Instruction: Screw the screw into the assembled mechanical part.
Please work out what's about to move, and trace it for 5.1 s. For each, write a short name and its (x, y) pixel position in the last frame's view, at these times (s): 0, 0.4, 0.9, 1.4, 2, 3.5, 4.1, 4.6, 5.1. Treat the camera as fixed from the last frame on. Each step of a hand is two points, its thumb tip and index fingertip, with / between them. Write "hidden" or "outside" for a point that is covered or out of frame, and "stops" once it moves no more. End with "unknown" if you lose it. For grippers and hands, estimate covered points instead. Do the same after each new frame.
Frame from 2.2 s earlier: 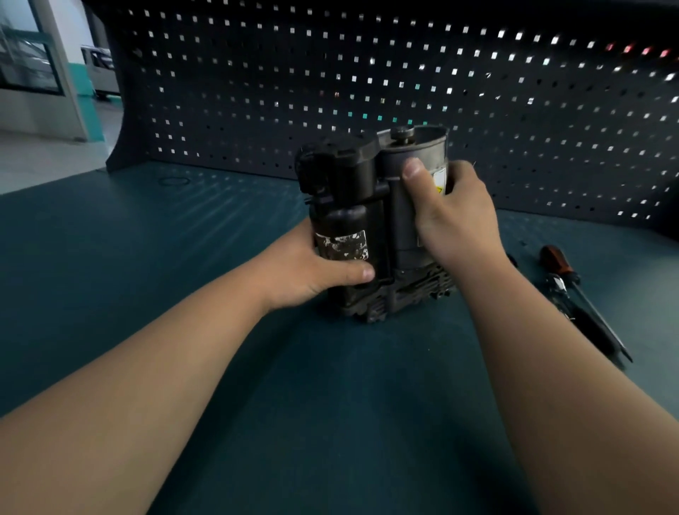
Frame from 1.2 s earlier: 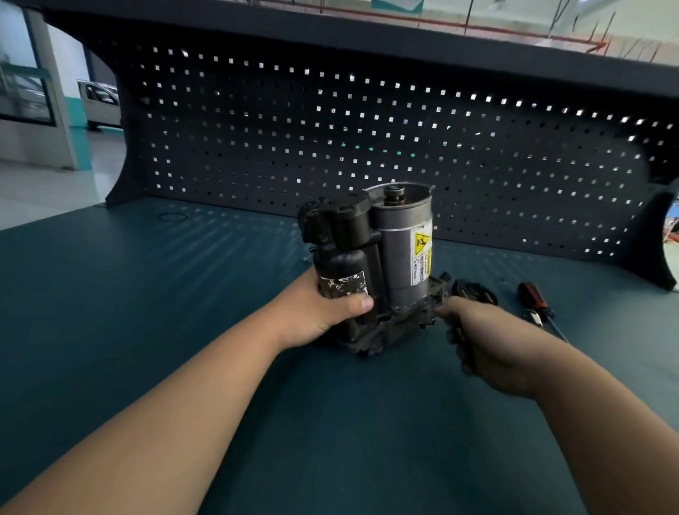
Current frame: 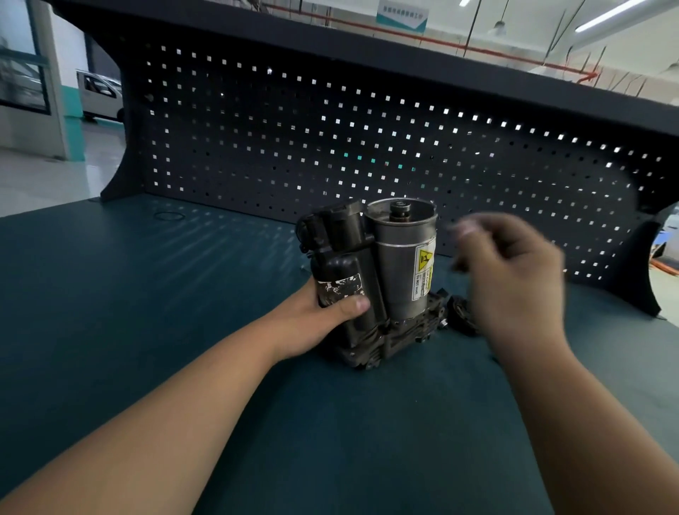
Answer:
black and silver compressor assembly: (373, 282) (372, 279) (379, 285) (390, 284) (402, 285) (404, 282) (404, 283) (398, 288) (384, 286)
left hand: (369, 297)/(357, 269) (377, 321)/(364, 289) (378, 275)/(312, 208) (393, 295)/(343, 195) (400, 302)/(395, 223) (436, 260)/(422, 232) (439, 264)/(430, 233) (437, 266)/(426, 232) (435, 257)/(420, 223)
right hand: (455, 223)/(450, 232) (409, 175)/(402, 208) (412, 178)/(402, 207) (428, 173)/(413, 205) (426, 176)/(418, 210) (413, 320)/(452, 341) (412, 317)/(419, 323) (398, 322)/(406, 336) (379, 303)/(395, 332)

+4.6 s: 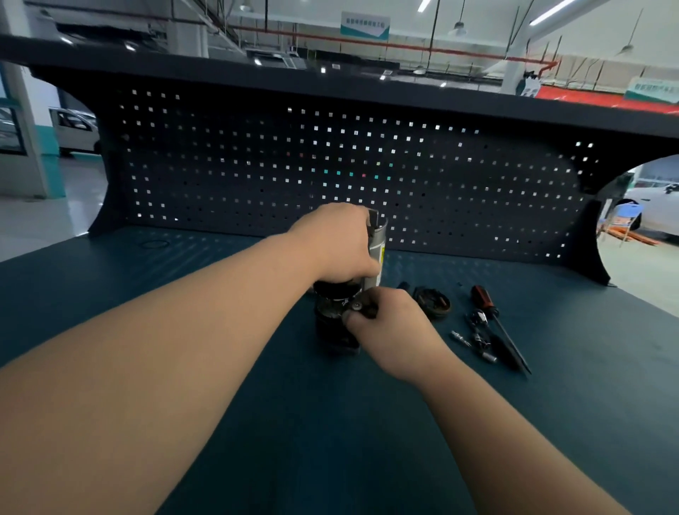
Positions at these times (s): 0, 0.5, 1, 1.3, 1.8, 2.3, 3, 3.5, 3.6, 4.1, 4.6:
black and silver compressor assembly: (348, 285) (336, 284) (332, 281) (330, 276) (326, 277) stops
left hand: (375, 263)/(367, 236) (372, 256)/(361, 229) (358, 264)/(365, 234) (328, 256)/(284, 198) (316, 271)/(267, 216) (297, 269)/(283, 226) (288, 293)/(285, 295) (286, 290)/(280, 295) (283, 293)/(284, 294) (287, 291)/(273, 294) (287, 290)/(265, 296)
right hand: (348, 311)/(355, 322) (328, 297)/(343, 319) (341, 258)/(360, 226) (340, 253)/(349, 232) (309, 230)/(311, 180) (287, 219)/(300, 202) (298, 219)/(307, 202) stops

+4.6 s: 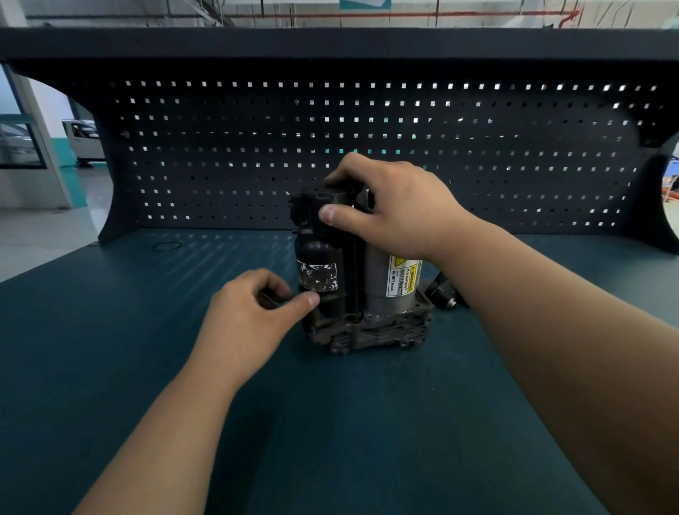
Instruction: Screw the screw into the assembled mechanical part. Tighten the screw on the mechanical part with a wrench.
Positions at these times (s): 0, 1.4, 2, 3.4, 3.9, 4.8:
black and silver compressor assembly: (359, 273) (378, 275) (394, 295) (377, 345) (373, 331) (367, 334)
left hand: (313, 293)/(287, 301) (374, 327)/(345, 274) (397, 357)/(358, 274) (435, 334)/(386, 282) (428, 257)/(384, 272) (382, 316)/(341, 249)
right hand: (320, 204)/(330, 182) (485, 196)/(422, 213) (455, 226)/(416, 251) (425, 334)/(417, 343) (440, 295)/(440, 283) (438, 311)/(456, 263)

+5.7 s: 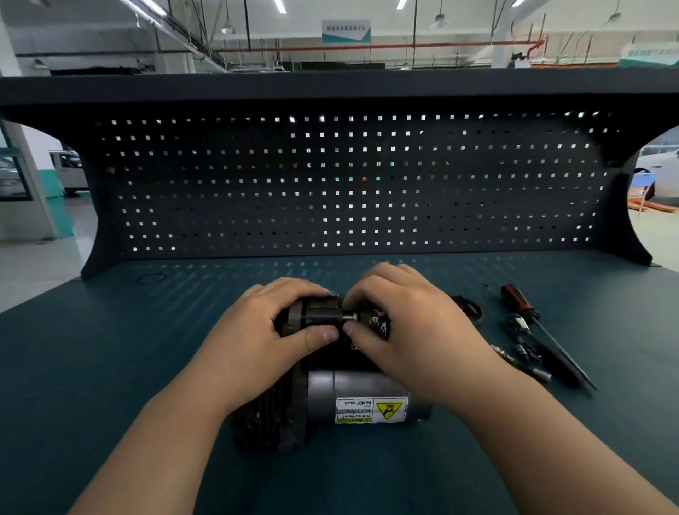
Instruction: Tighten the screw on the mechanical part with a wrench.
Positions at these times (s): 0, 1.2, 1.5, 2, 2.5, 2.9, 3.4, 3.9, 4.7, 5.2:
left hand: (343, 335)/(335, 290) (320, 343)/(325, 292) (320, 342)/(325, 294) (323, 338)/(325, 294) (321, 344)/(326, 293) (320, 345)/(325, 292) (321, 344)/(328, 298) (324, 340)/(326, 290) (316, 334)/(328, 297) (321, 335)/(329, 300)
right hand: (342, 322)/(345, 307) (343, 340)/(348, 314) (347, 324)/(355, 315) (350, 323)/(353, 314) (347, 317)/(347, 313) (348, 326)/(346, 315) stops

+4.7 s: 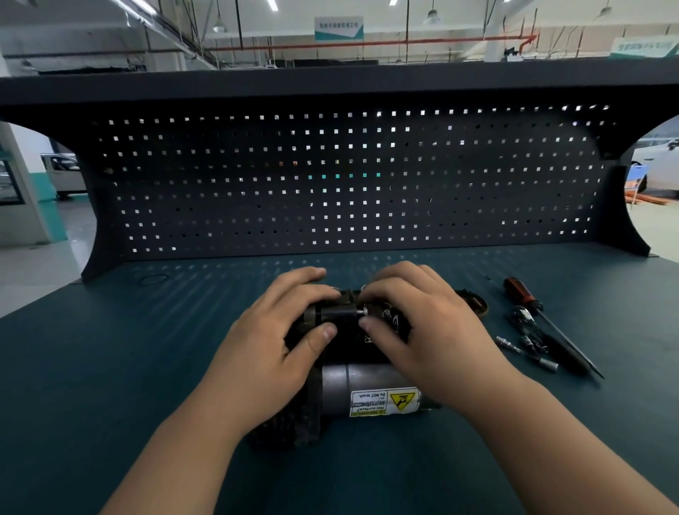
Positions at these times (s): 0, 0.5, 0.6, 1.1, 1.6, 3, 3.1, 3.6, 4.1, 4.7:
black and silver compressor assembly: (339, 364) (341, 364) (341, 364) (339, 363) (340, 362) (349, 363) (352, 361) stops
left hand: (332, 328)/(343, 291) (337, 328)/(343, 295) (336, 329)/(346, 297) (343, 326)/(347, 301) (339, 336)/(343, 296) (352, 332)/(356, 299) (371, 330)/(364, 302) (365, 323)/(358, 266) (376, 306)/(385, 292) (383, 301)/(378, 298)
right hand: (361, 318)/(359, 303) (360, 320)/(361, 307) (360, 318)/(361, 307) (358, 314)/(355, 299) (363, 319)/(364, 311) (389, 327)/(385, 267) (414, 349)/(412, 267) (431, 327)/(429, 287) (422, 324)/(442, 289) (431, 328)/(440, 289)

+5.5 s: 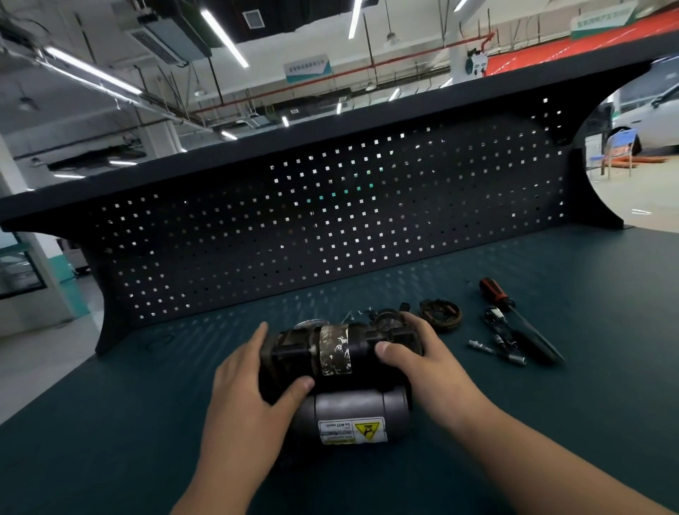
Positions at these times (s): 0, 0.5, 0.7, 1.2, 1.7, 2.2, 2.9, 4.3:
black and silver compressor assembly: (324, 389) (327, 381) (326, 372) (320, 373) stops
ratchet wrench with black handle: (522, 334) (522, 334) (515, 333) (543, 293) (560, 324) (558, 344) (539, 369) (566, 359)
thin metal extension bar: (495, 336) (495, 336) (495, 336) (495, 336) (486, 315) (476, 296) (482, 348) (493, 314)
small silver socket bit: (478, 346) (478, 346) (478, 346) (477, 343) hidden hidden hidden (455, 339)
left hand: (309, 379)/(260, 314) (313, 373)/(267, 316) (316, 361)/(268, 318) (479, 372)/(483, 346) (501, 328)/(470, 323) (476, 297)/(493, 310) (485, 335)/(495, 357) (452, 337)/(464, 334)
right hand: (377, 346)/(387, 311) (420, 318)/(425, 310) (510, 320)/(521, 318) (549, 292)/(544, 302) (532, 304)/(542, 320) (509, 301)/(524, 336) (485, 355)/(527, 370) (518, 301)/(510, 327)

